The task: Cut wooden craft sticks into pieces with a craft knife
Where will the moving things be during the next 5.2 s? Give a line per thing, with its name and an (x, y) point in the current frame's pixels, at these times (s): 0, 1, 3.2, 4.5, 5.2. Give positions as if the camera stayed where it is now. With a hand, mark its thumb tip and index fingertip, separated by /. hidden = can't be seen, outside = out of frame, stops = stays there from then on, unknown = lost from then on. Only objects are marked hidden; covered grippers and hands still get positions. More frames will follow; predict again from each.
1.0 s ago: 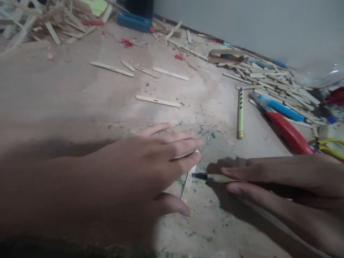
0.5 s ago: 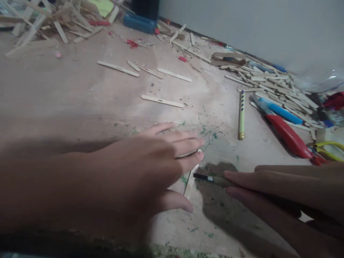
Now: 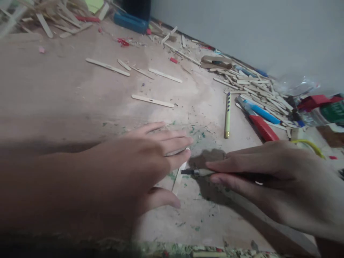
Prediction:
craft knife with wooden handle: (207, 173) (211, 166) hidden (204, 160) (204, 163)
wooden craft stick: (180, 177) (176, 171) (176, 161) stops
left hand: (179, 195)/(190, 157) (172, 185)/(192, 159) (168, 153)/(163, 168) (161, 152)/(162, 169) (154, 151)/(161, 169)
right hand: (208, 167)/(209, 190) (219, 164)/(198, 167) unknown

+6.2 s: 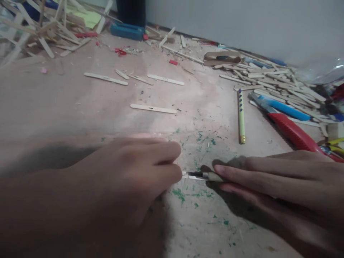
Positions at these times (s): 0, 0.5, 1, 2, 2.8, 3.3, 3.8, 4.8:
wooden craft stick: (184, 176) (184, 175) (184, 175) (195, 179) (187, 172) (187, 172) (183, 174) (181, 180)
left hand: (161, 169)/(162, 190) (157, 166)/(159, 190) (163, 171)/(169, 185) (183, 169)/(164, 190) (185, 172)/(166, 186) (180, 168)/(166, 184) (174, 168)/(171, 186) (162, 165)/(164, 190)
right hand: (224, 195)/(204, 179) (223, 190)/(202, 178) (222, 181)/(200, 180) (222, 177)/(194, 174) (218, 180)/(210, 196) (218, 178)/(234, 210) unknown

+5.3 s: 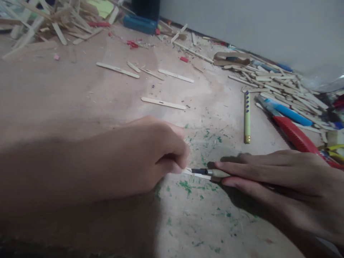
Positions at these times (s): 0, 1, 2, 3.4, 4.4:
wooden craft stick: (189, 171) (188, 169) (186, 172) (185, 175) (185, 177)
left hand: (169, 157)/(171, 178) (167, 157)/(170, 178) (185, 190)/(192, 164) (186, 210)/(200, 152) (177, 202)/(203, 165)
right hand: (223, 235)/(210, 194) (222, 176)/(200, 171) (224, 181)/(200, 171) (225, 181)/(201, 176) (221, 182)/(201, 181)

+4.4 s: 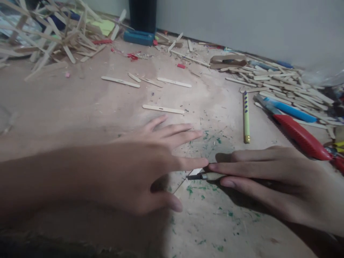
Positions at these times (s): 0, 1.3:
right hand: (220, 182)/(202, 182) (221, 184)/(216, 198)

